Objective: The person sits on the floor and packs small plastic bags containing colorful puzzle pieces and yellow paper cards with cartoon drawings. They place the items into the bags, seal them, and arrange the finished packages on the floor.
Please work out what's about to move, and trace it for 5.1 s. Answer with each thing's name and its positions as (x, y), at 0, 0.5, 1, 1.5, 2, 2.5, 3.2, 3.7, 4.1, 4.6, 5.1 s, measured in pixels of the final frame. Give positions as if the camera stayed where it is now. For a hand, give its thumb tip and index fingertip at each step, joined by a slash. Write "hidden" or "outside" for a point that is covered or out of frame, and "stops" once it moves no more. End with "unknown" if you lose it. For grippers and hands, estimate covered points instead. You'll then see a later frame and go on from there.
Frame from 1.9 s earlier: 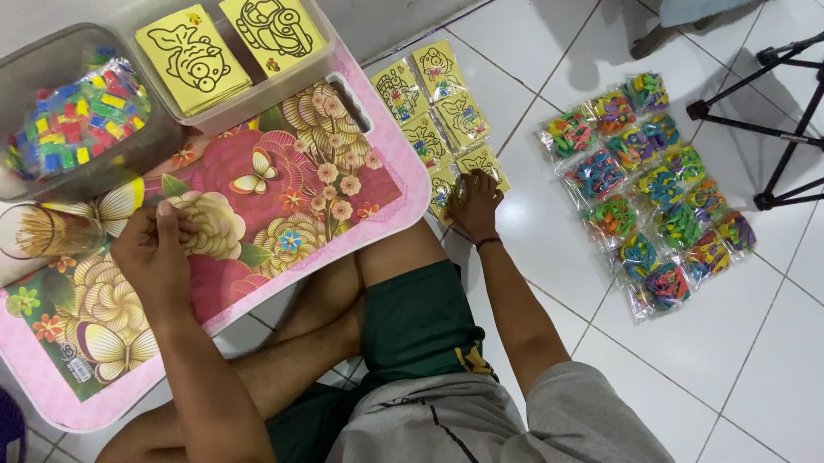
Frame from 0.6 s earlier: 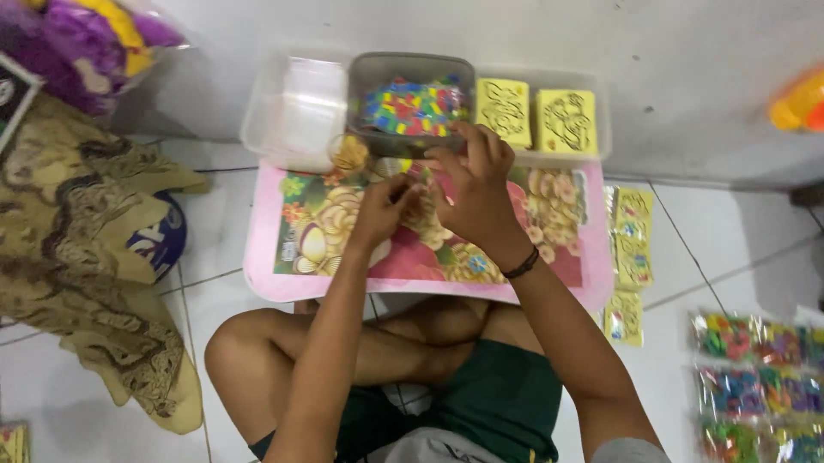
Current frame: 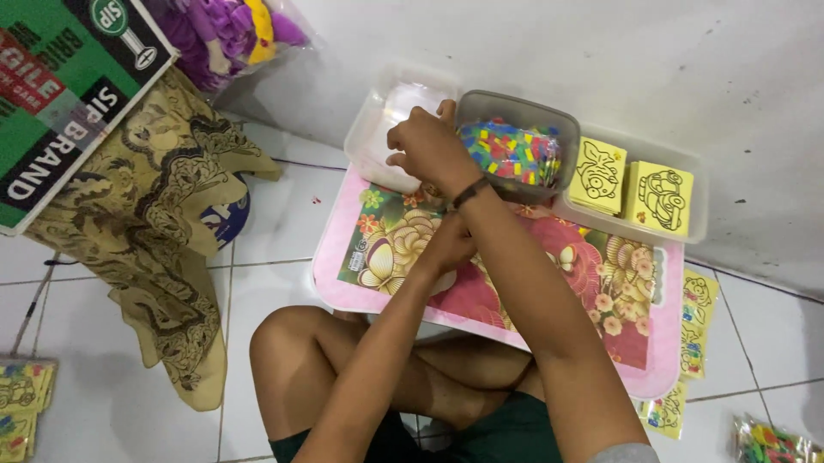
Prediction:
clear plastic bag: hidden (405, 117) (471, 128) (510, 249) (512, 263) (511, 265) (508, 269) (501, 266) (504, 269) (504, 268) (507, 262)
yellow card with car drawing: (661, 198) (661, 198) (661, 198) (661, 198) (661, 198) (661, 198) (661, 198) (661, 198) (661, 198) (669, 193) (610, 215)
left hand: (491, 233)/(499, 227) (490, 233)/(492, 204) (490, 224)/(492, 231) (451, 196)/(496, 230) (505, 245)/(503, 246) (509, 254)/(512, 256) (509, 259)/(510, 254) (516, 247)/(506, 251) (519, 249)/(511, 253) (520, 249)/(512, 254) (519, 244)/(511, 247)
right hand: (393, 163)/(394, 153) (395, 154)/(395, 157) (491, 120)/(481, 118) (555, 238)/(547, 235) (575, 237)/(538, 237) (527, 255)/(532, 251) (537, 245)/(544, 244) (588, 234)/(589, 230) (633, 201)/(653, 201) (659, 202)/(657, 216) (620, 237)/(667, 205)

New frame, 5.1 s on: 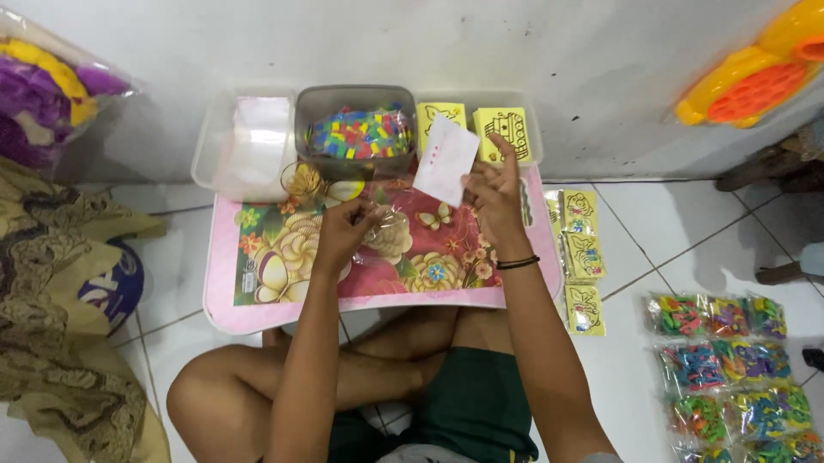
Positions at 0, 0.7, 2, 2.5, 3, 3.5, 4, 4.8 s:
clear plastic bag: (384, 233) (380, 240) (378, 256) (376, 255) (383, 214) (392, 210) (398, 214) (388, 209)
yellow card with car drawing: (447, 159) (447, 165) (414, 218) (408, 225) (418, 207) (412, 206) (408, 212) (377, 210)
left hand: (386, 213)/(383, 218) (387, 226)/(385, 227) (386, 230)/(383, 240) (386, 228)/(382, 241) (314, 192)/(374, 191) (382, 222)/(386, 217) (378, 217)/(383, 218) (376, 211)/(376, 218)
right hand: (464, 176)/(492, 135) (462, 181)/(480, 170) (427, 210)/(425, 200) (422, 220)/(421, 221) (444, 212)/(444, 208) (431, 202)/(433, 187) (429, 203)/(440, 192) (425, 209)/(421, 204)

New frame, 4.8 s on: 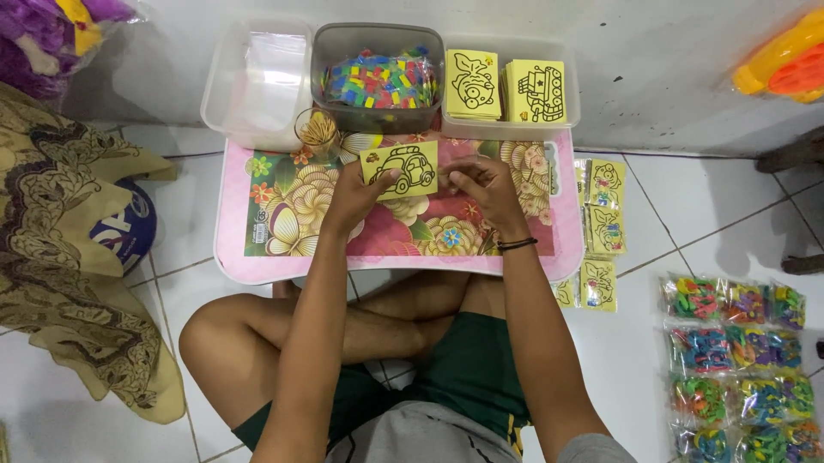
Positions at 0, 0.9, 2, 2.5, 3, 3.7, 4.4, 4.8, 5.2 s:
clear plastic bag: (412, 171) (405, 159) (399, 159) (397, 158) (407, 171) (407, 172) (412, 186) stops
yellow card with car drawing: (400, 171) (393, 161) (390, 160) (388, 161) (395, 172) (397, 173) (403, 185) stops
small packet of colorful pieces: hidden hidden (369, 64) (446, 88) (462, 167) (428, 162) (401, 175) (392, 177) (386, 173)
left hand: (399, 171)/(398, 179) (384, 162)/(388, 159) (381, 156)/(386, 159) (382, 156)/(382, 162) (386, 165)/(388, 165) (385, 170)/(390, 164) (398, 183)/(398, 178) (394, 183)/(396, 184) (387, 177)/(394, 184)
right hand: (451, 174)/(447, 167) (504, 131)/(493, 135) (376, 69)/(376, 71) (462, 88)/(474, 84) (475, 166)/(475, 154) (441, 165)/(450, 163) (400, 180)/(414, 163) (416, 183)/(421, 168) (402, 172)/(417, 171)

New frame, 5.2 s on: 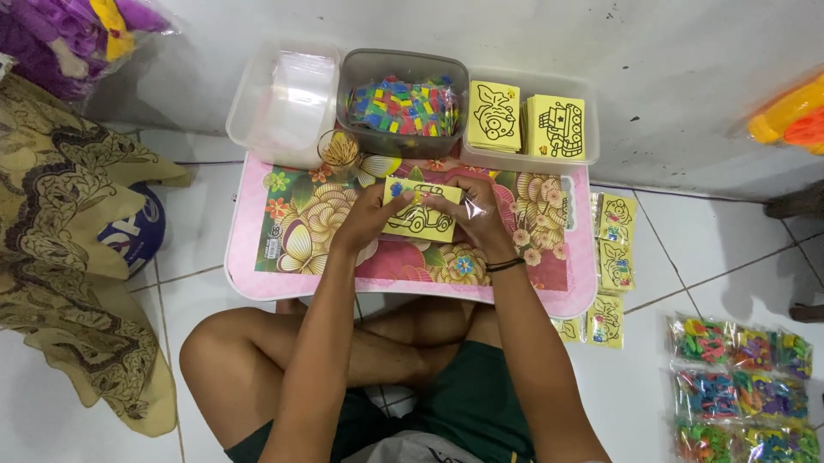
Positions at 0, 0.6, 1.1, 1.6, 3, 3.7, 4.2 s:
clear plastic bag: (430, 211) (429, 212) (425, 198) (419, 186) stops
yellow card with car drawing: (421, 210) (420, 211) (414, 198) (408, 190) stops
small packet of colorful pieces: (404, 194) (402, 195) (396, 183) (387, 177) (387, 171) (391, 173) (396, 178)
wooden toothpick: hidden hidden hidden hidden (439, 136) (446, 171) (432, 183)
left hand: (405, 198)/(411, 204) (399, 196)/(409, 202) (386, 179)/(400, 193) (382, 173)/(397, 187) (386, 167)/(396, 187) (382, 164)/(387, 182) (379, 170)/(400, 180)
right hand: (421, 195)/(436, 194) (426, 202)/(437, 205) (432, 190)/(445, 200) (526, 158)/(525, 153) (460, 128)/(462, 125) (450, 179)/(450, 174) (432, 197)/(438, 188)

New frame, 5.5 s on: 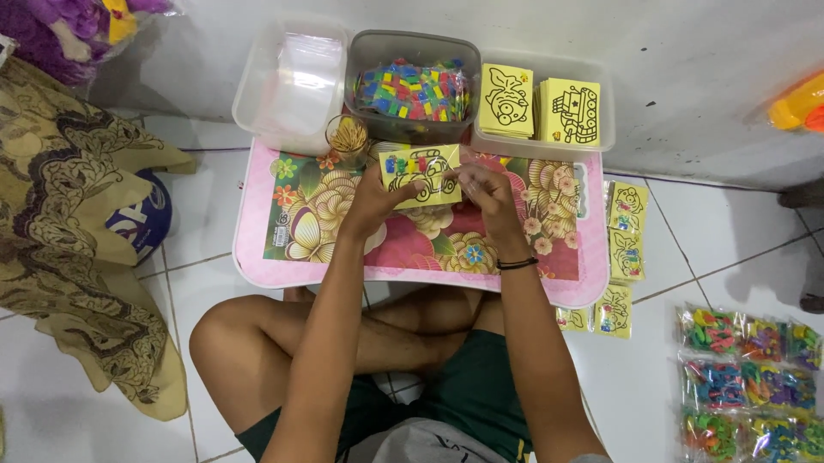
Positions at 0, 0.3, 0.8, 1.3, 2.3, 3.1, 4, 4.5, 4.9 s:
yellow card with car drawing: (421, 176) (422, 177) (422, 176) (420, 177) (416, 174) (418, 166) (441, 182) (433, 175) (433, 175)
small packet of colorful pieces: (408, 166) (410, 167) (409, 165) (407, 166) (402, 164) (403, 159) (430, 199) (430, 193) (430, 192)
left hand: (420, 188)/(411, 167) (422, 189)/(414, 168) (419, 185)/(414, 167) (421, 186)/(413, 166) (415, 182)/(409, 167) (417, 176)/(410, 156) (422, 166)/(428, 158) (408, 161)/(414, 152) (414, 161)/(423, 153)
right hand: (465, 177)/(452, 174) (460, 178)/(443, 174) (475, 170)/(456, 165) (462, 177)/(444, 176) (475, 193)/(440, 162) (496, 161)/(491, 170) (461, 168)/(464, 167) (453, 180)/(451, 164) (444, 182)/(452, 162)

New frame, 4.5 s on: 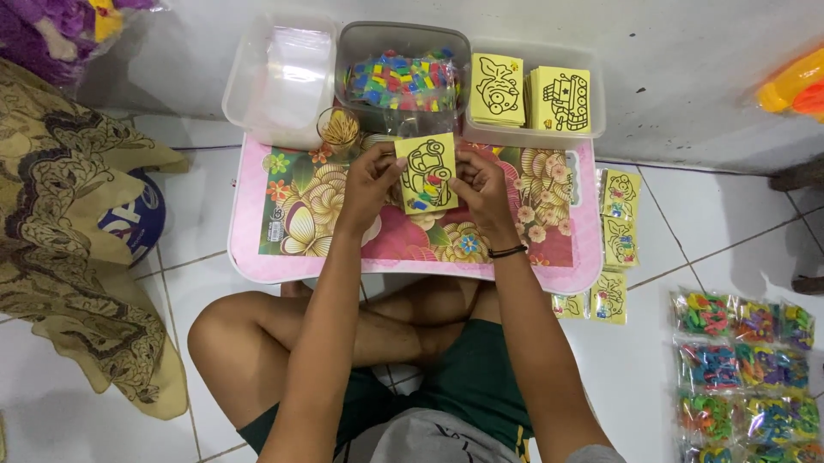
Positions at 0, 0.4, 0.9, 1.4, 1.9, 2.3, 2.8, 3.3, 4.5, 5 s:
clear plastic bag: (426, 163) (425, 162) (427, 169) (431, 171) (430, 183) (425, 195) (426, 194) (429, 194) (425, 186) (416, 169)
yellow card with car drawing: (427, 174) (427, 173) (427, 179) (431, 180) (430, 191) (425, 203) (426, 195) (429, 195) (425, 186) (416, 169)
small packet of colorful pieces: (425, 192) (424, 191) (418, 196) (422, 198) (422, 208) (414, 217) (416, 208) (420, 210) (417, 203) (413, 187)
left hand: (401, 159)/(408, 150) (408, 159)/(417, 151) (409, 162)/(416, 155) (414, 167)/(418, 161) (402, 154)/(413, 151) (399, 163)/(402, 134) (401, 158)/(413, 154) (412, 161)/(415, 159) (408, 159)/(405, 157) (395, 147)/(393, 146)
right hand: (447, 177)/(445, 161) (439, 180)/(446, 160) (456, 163)/(474, 122) (455, 166)/(462, 137) (447, 169)/(446, 143) (446, 171)/(445, 148) (445, 169)/(448, 165) (446, 168)/(452, 172) (460, 161)/(454, 170) (451, 182)/(445, 158)

